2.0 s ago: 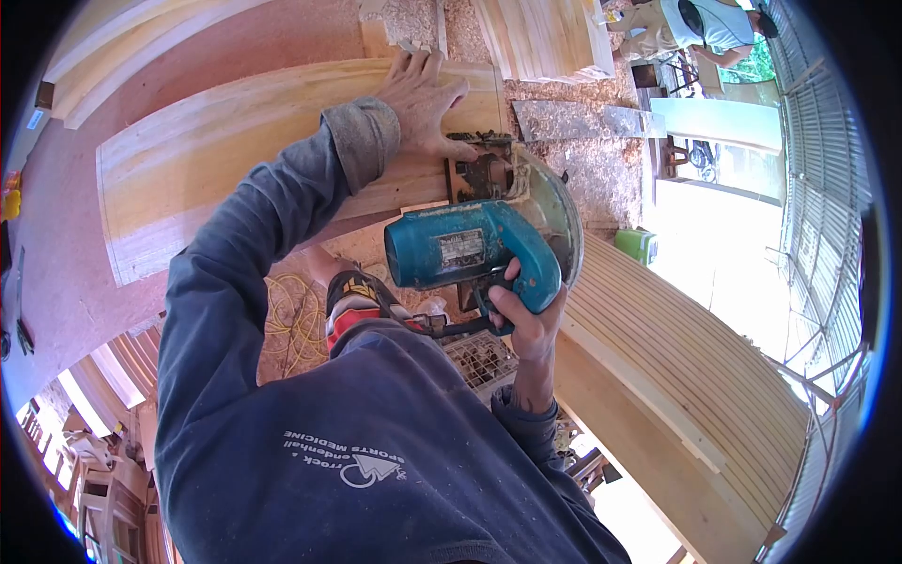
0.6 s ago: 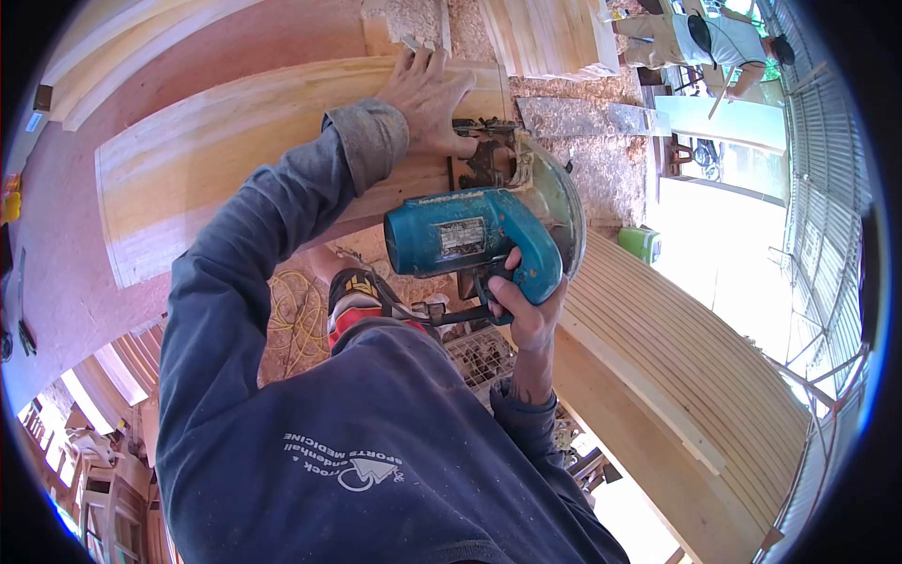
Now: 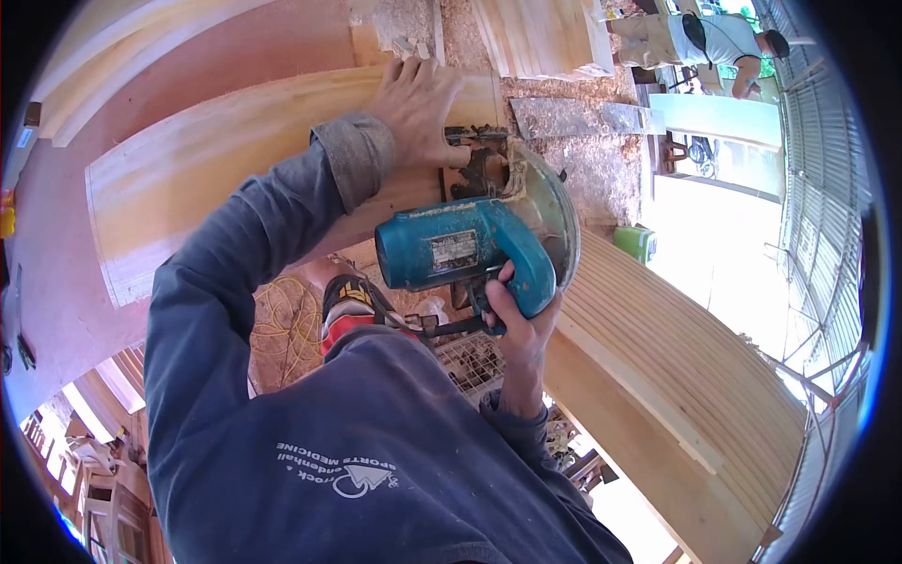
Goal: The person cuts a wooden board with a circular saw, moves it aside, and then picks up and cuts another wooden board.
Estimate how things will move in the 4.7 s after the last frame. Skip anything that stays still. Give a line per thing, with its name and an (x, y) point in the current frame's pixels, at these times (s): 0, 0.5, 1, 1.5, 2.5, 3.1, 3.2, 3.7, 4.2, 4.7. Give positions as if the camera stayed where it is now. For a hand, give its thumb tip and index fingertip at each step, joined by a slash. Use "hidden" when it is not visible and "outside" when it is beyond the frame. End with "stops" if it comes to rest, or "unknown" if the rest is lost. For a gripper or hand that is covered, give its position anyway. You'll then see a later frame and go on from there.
teal circular saw: (481, 238) (481, 235) (479, 233) (480, 249) (480, 226) (480, 214) (480, 212) (481, 207) (479, 194) (478, 182)
left hand: (456, 145)/(443, 91) (458, 141)/(447, 83) (457, 140)/(445, 84) (459, 155)/(448, 87) (457, 133)/(441, 90) (458, 127)/(440, 91) (462, 125)/(440, 90) (462, 125)/(434, 63) (458, 113)/(429, 69) (461, 107)/(431, 74)
right hand: (491, 283)/(502, 275) (488, 278)/(499, 276) (489, 277)/(502, 276) (487, 296)/(503, 291) (490, 272)/(501, 269) (492, 261)/(504, 259) stops

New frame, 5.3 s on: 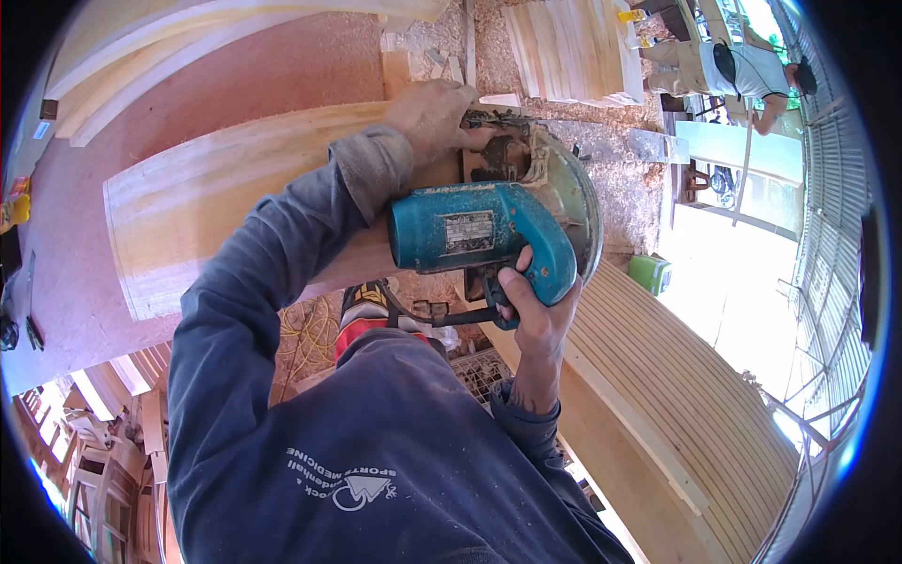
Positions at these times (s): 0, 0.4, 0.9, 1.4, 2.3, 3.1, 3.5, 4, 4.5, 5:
teal circular saw: (498, 221) (496, 215) (495, 206) (493, 200) (490, 181) (489, 166) (486, 157) (484, 137) (496, 156) (573, 346)
wide pale wooden board: (303, 193) (302, 194) (301, 195) (303, 201) (301, 201) (300, 202) (299, 200) (298, 194) (297, 195) (325, 169)
left hand: (488, 138)/(461, 111) (477, 139)/(460, 110) (472, 131)/(457, 106) (435, 122)/(439, 100) (432, 121)/(435, 98) (433, 121)/(437, 101) (433, 117)/(436, 102) (435, 99)/(435, 95) (428, 58)/(428, 94) (511, 103)/(509, 93)
right hand: (506, 269)/(518, 266) (506, 262)/(518, 259) (506, 251)/(518, 248) (503, 248)/(516, 243) (504, 227)/(516, 222) (502, 210)/(516, 206) (502, 199)/(516, 195) (503, 179)/(515, 174) (504, 203)/(511, 184) (573, 374)/(581, 360)

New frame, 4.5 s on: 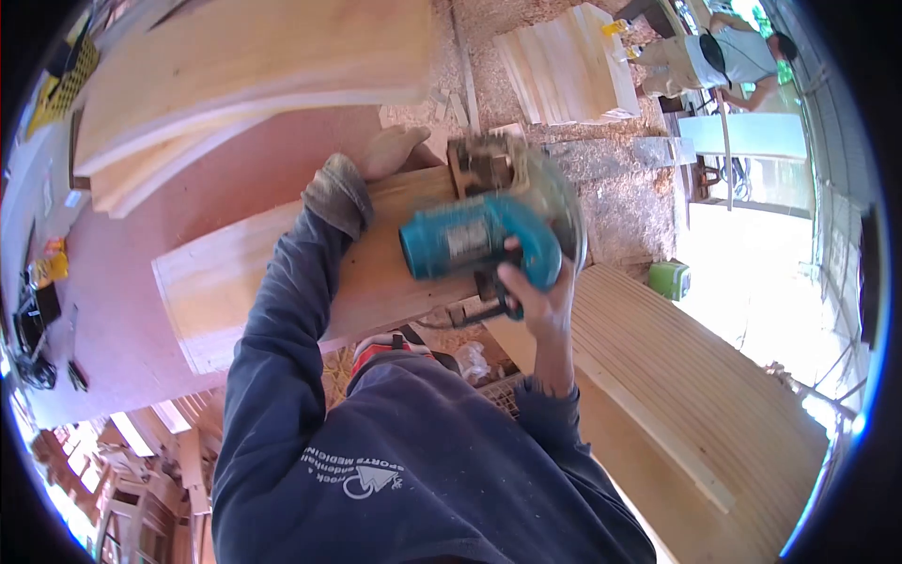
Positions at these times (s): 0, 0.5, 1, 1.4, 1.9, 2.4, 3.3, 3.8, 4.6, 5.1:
teal circular saw: (493, 228) (583, 374) (605, 369) (596, 352) (579, 355) (501, 359) (486, 360) stops
wide pale wooden board: (327, 268) (348, 240) (330, 315) (285, 301) (324, 226) (348, 237) (337, 245) stops
left hand: (426, 133)/(431, 164) (508, 158)/(505, 148) (464, 374)/(474, 360) (305, 443)/(267, 458) (209, 327)/(167, 311) (465, 199)/(437, 149) (468, 250)/(455, 168) (469, 250)/(455, 168) (464, 248)/(444, 160) (464, 251)/(445, 160)
right hand: (503, 270)/(508, 251) (585, 399)/(591, 385) (612, 381)/(617, 370) (607, 365)/(611, 352) (584, 380)/(590, 361) (503, 404)/(511, 381) (489, 391)/(498, 385) stops

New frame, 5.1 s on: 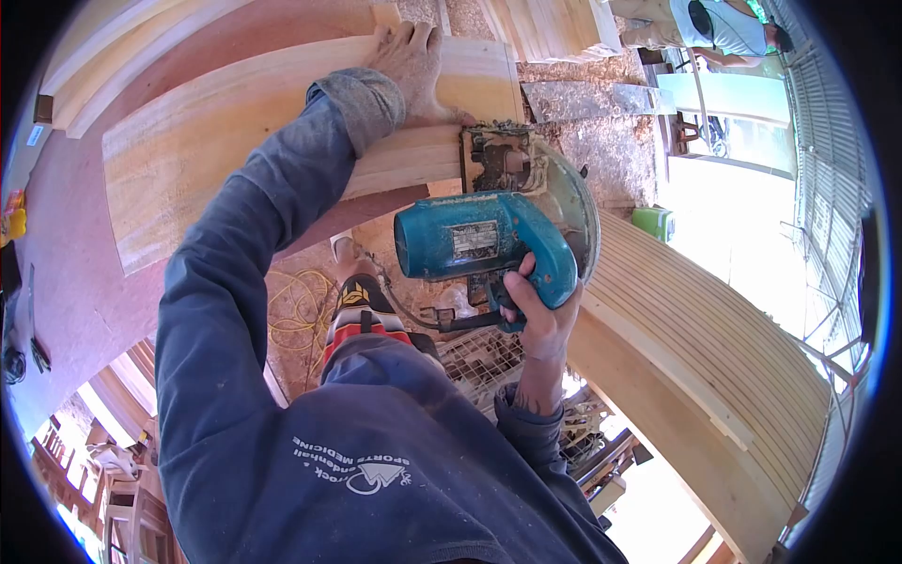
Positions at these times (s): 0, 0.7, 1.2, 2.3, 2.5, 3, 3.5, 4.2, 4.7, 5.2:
teal circular saw: (500, 228) (502, 229) (501, 226) (500, 218) (500, 216) (501, 210) (500, 224) (500, 206) (500, 197) (499, 190)
left hand: (460, 123)/(436, 30) (459, 124)/(437, 28) (464, 123)/(436, 31) (459, 109)/(436, 30) (458, 107)/(437, 29) (459, 106)/(431, 37) (461, 114)/(435, 27) (455, 97)/(436, 30) (478, 123)/(430, 31) (469, 121)/(427, 37)
right hand: (511, 272)/(522, 269) (512, 273)/(523, 272) (513, 272)/(522, 270) (516, 267)/(527, 262) (516, 264)/(528, 258) (519, 261)/(529, 253) (516, 280)/(529, 268) (517, 261)/(530, 249) (518, 253)/(530, 240) (517, 242)/(529, 233)

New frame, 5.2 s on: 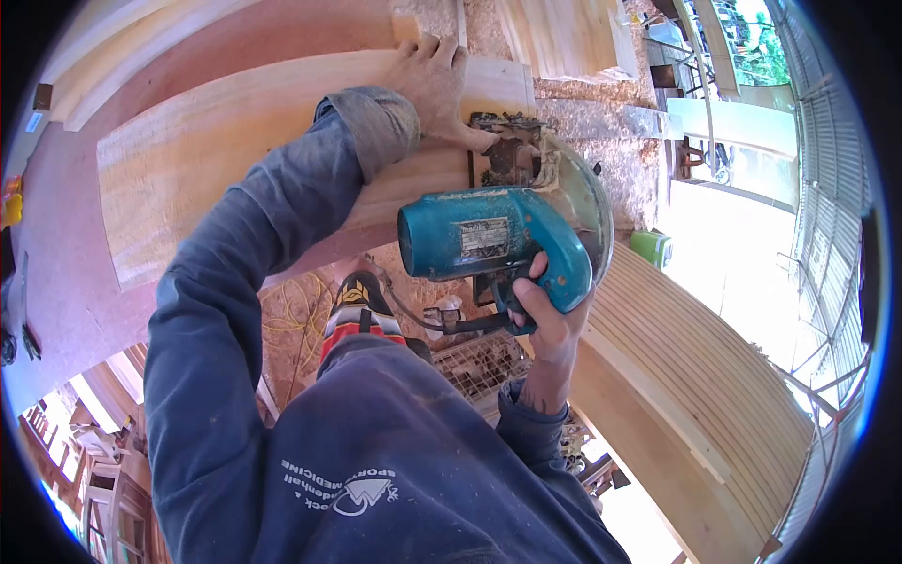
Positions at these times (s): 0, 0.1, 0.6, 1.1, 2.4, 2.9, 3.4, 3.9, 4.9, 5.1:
teal circular saw: (507, 226) (509, 223) (509, 222) (510, 213) (510, 203) (509, 198) (510, 184) (510, 168) (509, 142) (508, 137)
left hand: (482, 146)/(448, 53) (486, 143)/(454, 50) (490, 138)/(456, 52) (487, 128)/(461, 44) (491, 123)/(451, 49) (487, 117)/(459, 43) (489, 106)/(458, 41) (489, 99)/(460, 49) (490, 75)/(459, 55) (487, 73)/(451, 53)
right hand: (520, 280)/(534, 271) (520, 277)/(533, 268) (521, 278)/(534, 269) (520, 269)/(534, 260) (524, 253)/(537, 249) (524, 248)/(538, 242) (526, 234)/(539, 229) (527, 215)/(541, 211) (528, 187)/(540, 182) (527, 183)/(540, 178)

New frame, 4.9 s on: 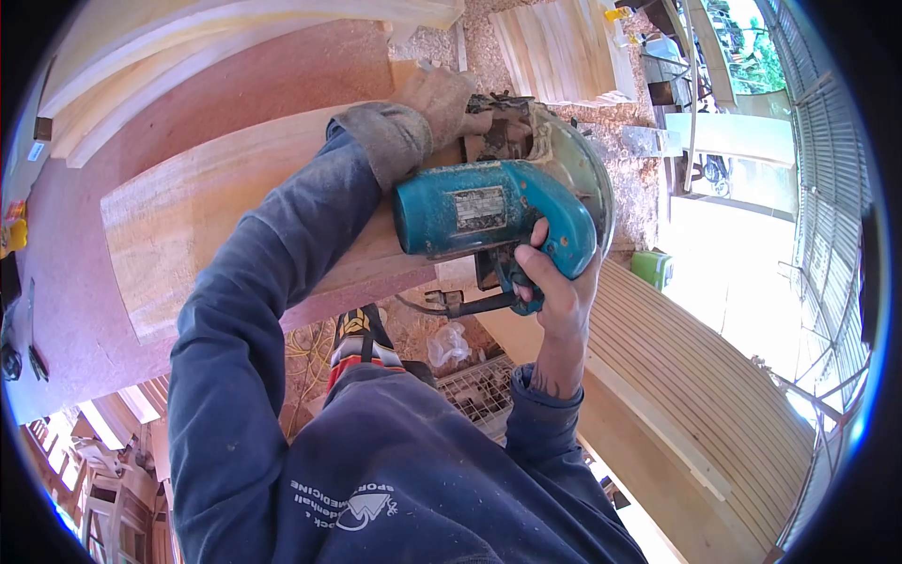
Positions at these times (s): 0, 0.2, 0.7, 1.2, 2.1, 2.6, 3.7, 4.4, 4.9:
teal circular saw: (507, 200) (506, 195) (508, 211) (506, 224) (504, 187) (502, 177) (498, 159) (496, 145) (494, 136)
left hand: (489, 121)/(459, 98) (487, 119)/(451, 97) (459, 131)/(436, 105) (460, 138)/(438, 104) (466, 129)/(435, 108) (461, 126)/(433, 104) (464, 103)/(435, 100) (460, 94)/(429, 97) (460, 87)/(431, 95)
right hand: (524, 245)/(536, 240) (523, 242)/(537, 235) (520, 262)/(533, 255) (523, 277)/(538, 267) (523, 238)/(537, 227) (522, 228)/(537, 215) (523, 206)/(536, 193) (521, 190)/(535, 178) (521, 180)/(534, 166)

